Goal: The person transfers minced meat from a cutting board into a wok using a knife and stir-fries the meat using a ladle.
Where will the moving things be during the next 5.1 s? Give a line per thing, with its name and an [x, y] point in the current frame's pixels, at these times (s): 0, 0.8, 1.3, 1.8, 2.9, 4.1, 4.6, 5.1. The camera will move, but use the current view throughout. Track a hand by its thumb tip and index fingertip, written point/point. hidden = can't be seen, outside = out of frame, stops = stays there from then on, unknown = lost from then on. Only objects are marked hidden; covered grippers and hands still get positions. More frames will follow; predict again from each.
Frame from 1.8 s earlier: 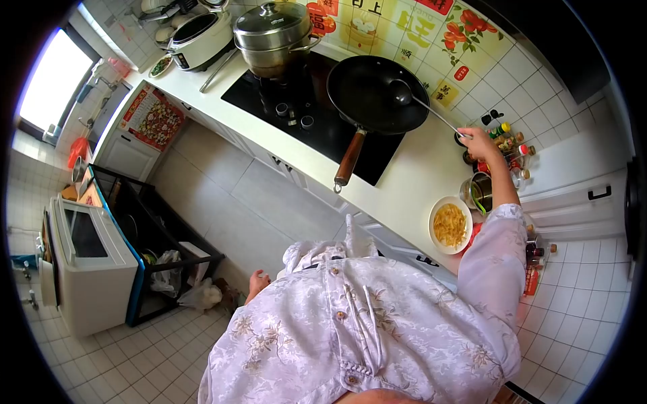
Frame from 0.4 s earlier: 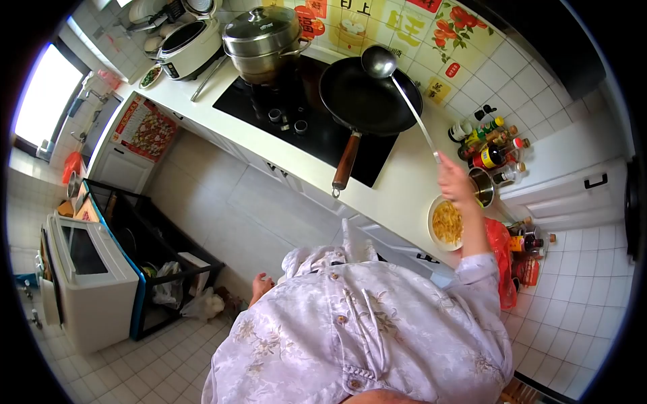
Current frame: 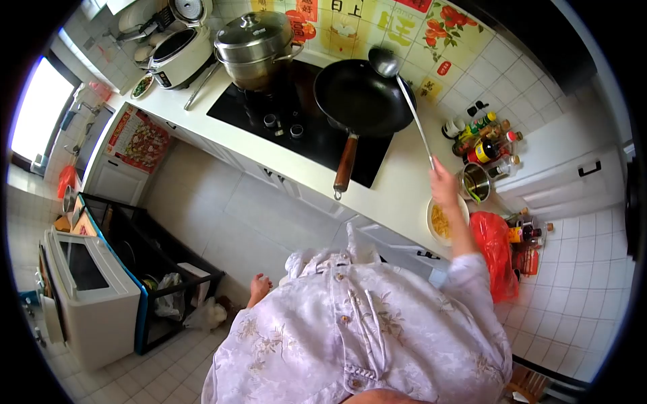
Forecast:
long steel ladle: [408, 101] [378, 117] [380, 130] [380, 130] [380, 130] [380, 130] [397, 129] [402, 123]
small steel oil pot: [474, 184] [474, 184] [474, 184] [474, 184] [477, 171] [346, 151] [313, 144] [307, 136]
green plastic spoon: [471, 190] [471, 190] [471, 190] [471, 190] [476, 181] [351, 162] [320, 155] [313, 147]
left hand: [267, 279]/[262, 275] [262, 281]/[257, 278] [261, 277]/[257, 273] [282, 274]/[276, 269] [274, 247]/[267, 239] [320, 165]/[319, 152] [289, 159]/[299, 154] [285, 151]/[295, 146]
right hand: [432, 174]/[430, 160] [403, 163]/[401, 148] [428, 167]/[433, 161] [491, 204]/[492, 206] [486, 185]/[481, 188] [404, 144]/[405, 142] [422, 172]/[421, 156] [427, 161]/[423, 148]

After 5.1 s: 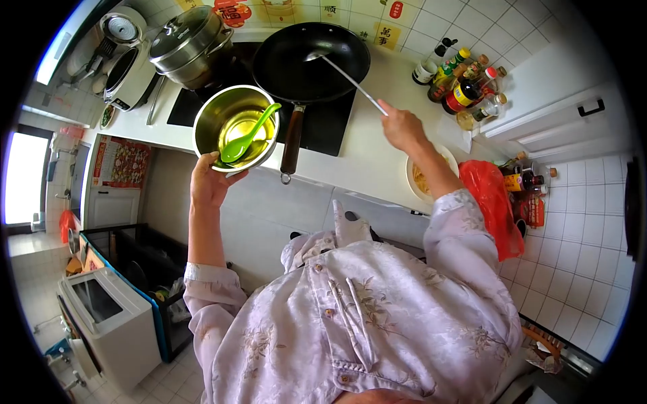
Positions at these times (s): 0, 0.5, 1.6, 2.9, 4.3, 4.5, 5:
long steel ladle: [350, 80] [353, 75] [313, 56] stops
small steel oil pot: [237, 128] [239, 116] [265, 91] [269, 72] [248, 74] stops
green plastic spoon: [248, 136] [252, 124] [281, 94] [286, 75] [313, 47] [318, 65] [308, 54]
left hand: [213, 153]/[227, 142] [217, 141]/[226, 131] [246, 112]/[237, 98] [252, 91]/[239, 80] [235, 90]/[220, 87] [230, 93]/[215, 91] [231, 94]/[216, 89]
right hand: [384, 117]/[379, 103] [400, 111]/[398, 95] [305, 73]/[308, 67] [318, 57]/[321, 60] [344, 35]/[344, 39] [341, 53]/[341, 56] [332, 66]/[331, 63]

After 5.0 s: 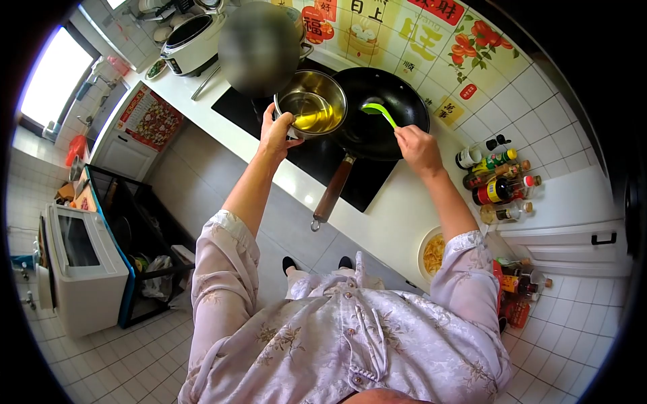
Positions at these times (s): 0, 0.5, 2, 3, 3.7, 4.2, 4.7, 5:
small steel oil pot: [310, 104] [317, 107] [332, 107] [324, 98] [299, 101] [303, 102] [311, 105] [316, 108]
green plastic spoon: [382, 112] [382, 122] [344, 127] [366, 102] [379, 123] [376, 125] [376, 130] [375, 122]
left hand: [294, 119]/[279, 104] [300, 124]/[285, 106] [316, 121]/[297, 101] [309, 113]/[291, 98] [283, 118]/[265, 105] [287, 119]/[269, 105] [294, 122]/[277, 107] [298, 124]/[281, 109]
right hand: [399, 134]/[399, 131] [406, 131]/[406, 132] [379, 123]/[379, 125] [405, 103]/[403, 103] [402, 125]/[401, 127] [396, 129]/[397, 130] [400, 132]/[398, 134] [403, 129]/[401, 130]

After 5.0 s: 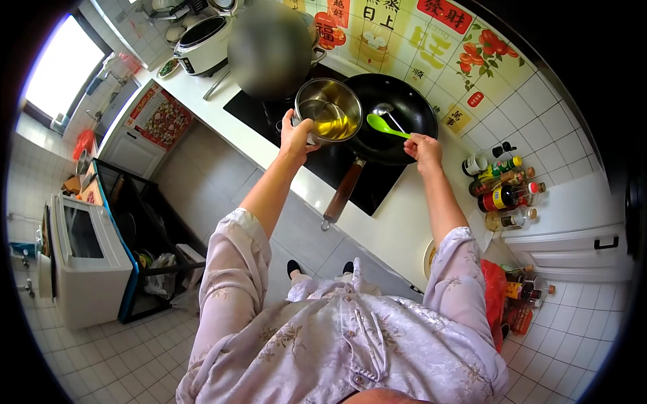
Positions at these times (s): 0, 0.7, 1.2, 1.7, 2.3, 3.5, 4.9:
small steel oil pot: [329, 111] [348, 114] [408, 130] [496, 192] [486, 223] stops
green plastic spoon: [385, 127] [360, 124] [410, 151] [492, 208] [480, 232] stops
left hand: [312, 126]/[294, 112] [332, 130]/[319, 114] [390, 143]/[388, 127] [483, 193]/[476, 177] [476, 215]/[468, 174] [391, 228]/[378, 191] [389, 240]/[370, 205]
right hand: [412, 134]/[410, 136] [393, 128]/[390, 130] [451, 155]/[445, 161] [513, 217]/[507, 218] [491, 243]/[486, 244] [526, 210]/[535, 204] [525, 204]/[535, 199]

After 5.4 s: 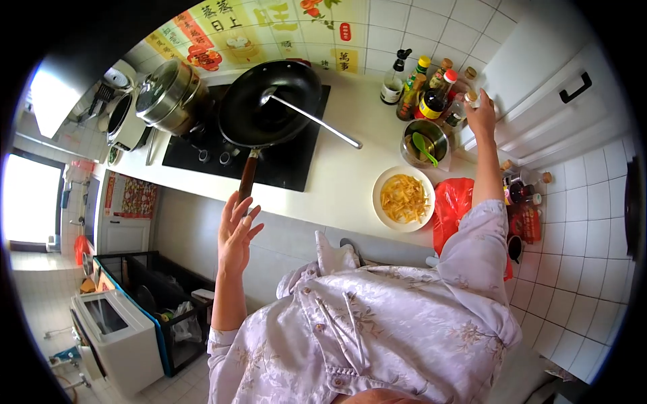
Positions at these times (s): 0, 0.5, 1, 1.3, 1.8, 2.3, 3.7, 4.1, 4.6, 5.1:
small steel oil pot: [425, 143] [425, 143] [426, 144] [434, 146] [434, 149] [263, 254] hidden hidden hidden hidden
green plastic spoon: [424, 148] [424, 148] [425, 149] [435, 153] [435, 156] [266, 261] hidden hidden hidden hidden
left hand: [247, 217]/[236, 194] [208, 257]/[201, 233] [221, 249]/[214, 228] [223, 246]/[216, 226] [210, 253]/[206, 233] [176, 291]/[174, 276] [124, 286]/[124, 286] [119, 282]/[119, 284] [103, 274]/[105, 280] [105, 286]/[108, 294]
right hand: [466, 102]/[482, 89] [439, 162]/[442, 171] [438, 156]/[434, 159] [448, 161]/[446, 164] [457, 151]/[467, 153] [221, 241]/[218, 227] [107, 270]/[107, 269] [100, 265]/[97, 262] [96, 266]/[95, 264] [91, 264]/[95, 261]

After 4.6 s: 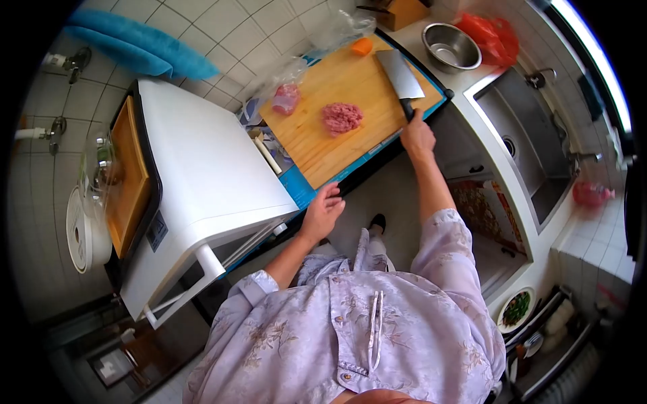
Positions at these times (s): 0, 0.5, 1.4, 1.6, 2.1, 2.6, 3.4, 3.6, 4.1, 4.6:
black-handled cleaver: [400, 81] [387, 97] [356, 125] [354, 128] [352, 129] [360, 124] [368, 128] [369, 127] [384, 158] [381, 334]
pile of minced meat: [342, 118] [342, 118] [338, 118] [339, 117] [341, 115] [348, 110] [357, 115] [358, 112] [377, 130] [403, 309]
left hand: [342, 204]/[335, 186] [339, 144]/[321, 132] [347, 128]/[324, 113] [348, 127]/[324, 112] [306, 119]/[303, 113] [332, 129]/[319, 118] [344, 108]/[342, 97] [320, 103]/[322, 97] [326, 124]/[347, 115] [386, 257]/[414, 273]
right hand: [409, 126]/[419, 115] [417, 127]/[416, 142] [383, 144]/[390, 159] [379, 149]/[384, 164] [380, 148]/[380, 165] [389, 146]/[388, 162] [394, 151]/[393, 168] [398, 151]/[396, 168] [410, 187]/[401, 204] [382, 357]/[366, 353]

